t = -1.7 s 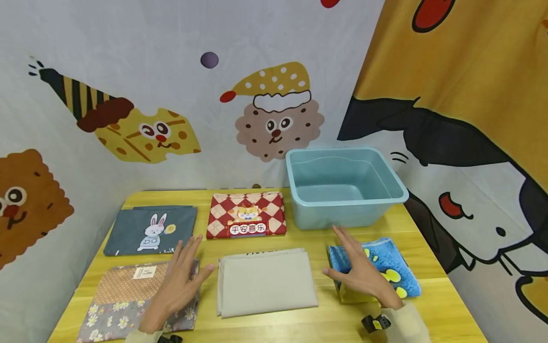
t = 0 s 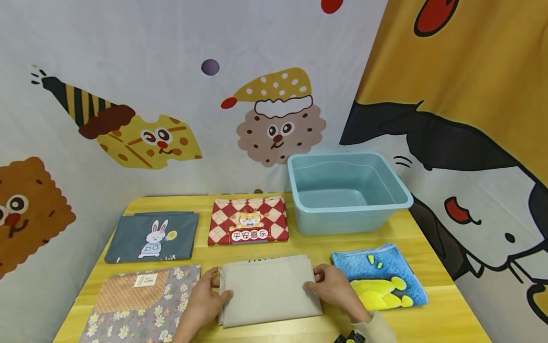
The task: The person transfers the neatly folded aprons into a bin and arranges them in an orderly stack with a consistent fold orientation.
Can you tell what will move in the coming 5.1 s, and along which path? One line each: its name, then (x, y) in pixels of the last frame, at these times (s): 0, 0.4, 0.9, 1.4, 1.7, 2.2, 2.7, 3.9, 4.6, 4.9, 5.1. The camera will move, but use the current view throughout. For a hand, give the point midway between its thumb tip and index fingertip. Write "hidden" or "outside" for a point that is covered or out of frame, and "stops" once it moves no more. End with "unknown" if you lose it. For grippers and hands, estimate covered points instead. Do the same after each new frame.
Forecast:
folded beige apron: (269, 291) (269, 290) (271, 294) (271, 290) (271, 281) (273, 273) (283, 268) (307, 243) (316, 225) (320, 221) (323, 216)
left hand: (225, 282) (226, 288) (229, 294) (231, 287) (231, 273) (232, 263) (240, 254) (261, 228) (270, 210) (275, 205) (276, 200)
right hand: (310, 281) (310, 283) (310, 285) (308, 271) (309, 264) (317, 256) (329, 250) (354, 230) (363, 214) (365, 209) (369, 204)

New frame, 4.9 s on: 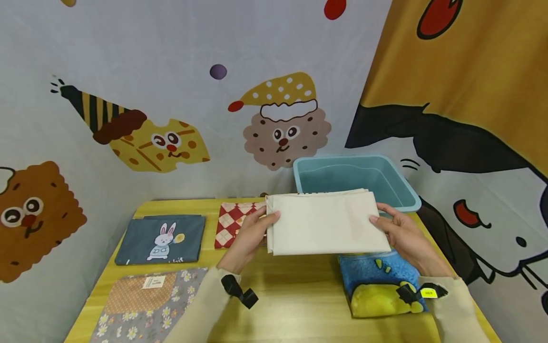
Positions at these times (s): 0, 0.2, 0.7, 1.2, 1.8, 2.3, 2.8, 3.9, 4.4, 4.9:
folded beige apron: (325, 223) (329, 218) (337, 207) (345, 196) (351, 182) (354, 177) (339, 203) stops
left hand: (280, 207) (282, 202) (292, 193) (299, 182) (308, 168) (313, 166) (302, 162) (320, 193) (325, 218) (330, 240)
right hand: (372, 211) (375, 206) (385, 194) (390, 183) (395, 170) (395, 169) (402, 169) (390, 183) (389, 197) (393, 212)

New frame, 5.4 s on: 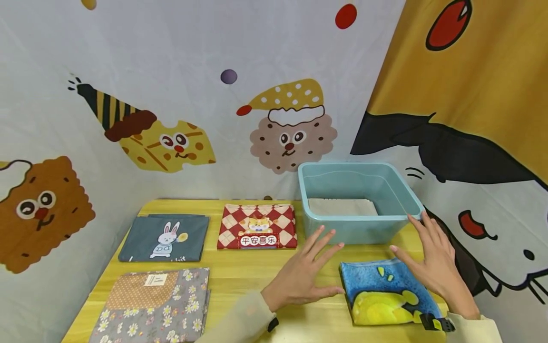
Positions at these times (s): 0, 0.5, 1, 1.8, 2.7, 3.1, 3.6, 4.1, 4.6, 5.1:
folded blue and yellow cloth: (388, 290) (388, 290) (385, 290) (382, 290) (370, 289) (361, 288) (351, 287) (341, 287) (330, 286) (316, 286)
left hand: (345, 269) (358, 289) (361, 300) (362, 315) (349, 307) (341, 306) (329, 305) (319, 302) (306, 301) (292, 300)
right hand: (405, 232) (405, 249) (397, 268) (394, 282) (382, 282) (373, 281) (361, 280) (354, 280) (342, 280) (328, 280)

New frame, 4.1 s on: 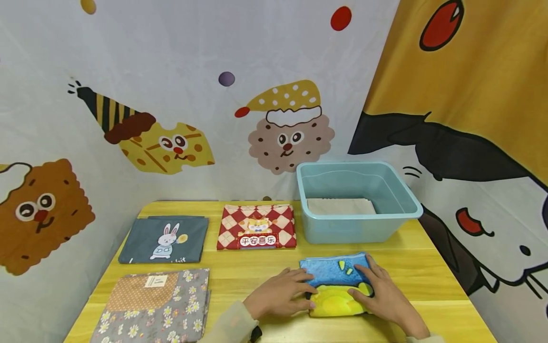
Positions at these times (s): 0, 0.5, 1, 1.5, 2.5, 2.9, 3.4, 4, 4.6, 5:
folded blue and yellow cloth: (340, 285) (329, 284) (316, 285) (307, 285) (310, 284) (311, 284) (312, 283) (311, 284) (309, 282) (307, 280)
left hand: (319, 301) (306, 300) (291, 299) (283, 300) (274, 280) (280, 286) (281, 288) (278, 286) (277, 282) (273, 276)
right hand: (353, 279) (341, 279) (327, 279) (318, 279) (346, 277) (340, 279) stops

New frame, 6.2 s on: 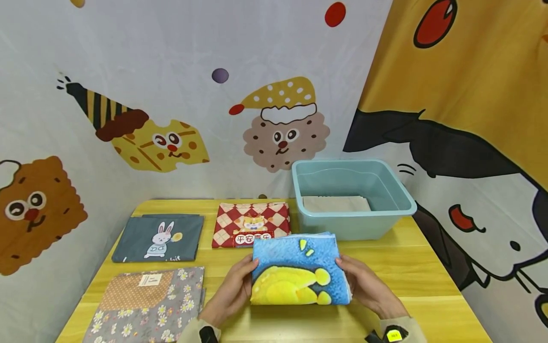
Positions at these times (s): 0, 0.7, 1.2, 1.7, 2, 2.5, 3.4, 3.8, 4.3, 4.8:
folded blue and yellow cloth: (300, 270) (309, 260) (321, 241) (332, 222) (340, 205) (347, 192) (348, 188) (340, 206) stops
left hand: (262, 256) (268, 245) (281, 225) (293, 206) (301, 191) (311, 176) (313, 165) (304, 162) (304, 169) unknown
right hand: (333, 259) (346, 248) (361, 231) (373, 211) (380, 193) (386, 181) (388, 173) (385, 172) (375, 175) (353, 182)

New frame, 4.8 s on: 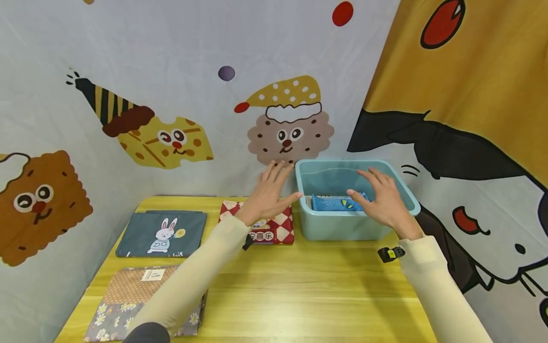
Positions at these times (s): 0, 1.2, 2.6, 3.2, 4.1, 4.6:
right hand: (357, 182) (300, 205) (265, 229) (267, 234) (266, 235) (268, 240)

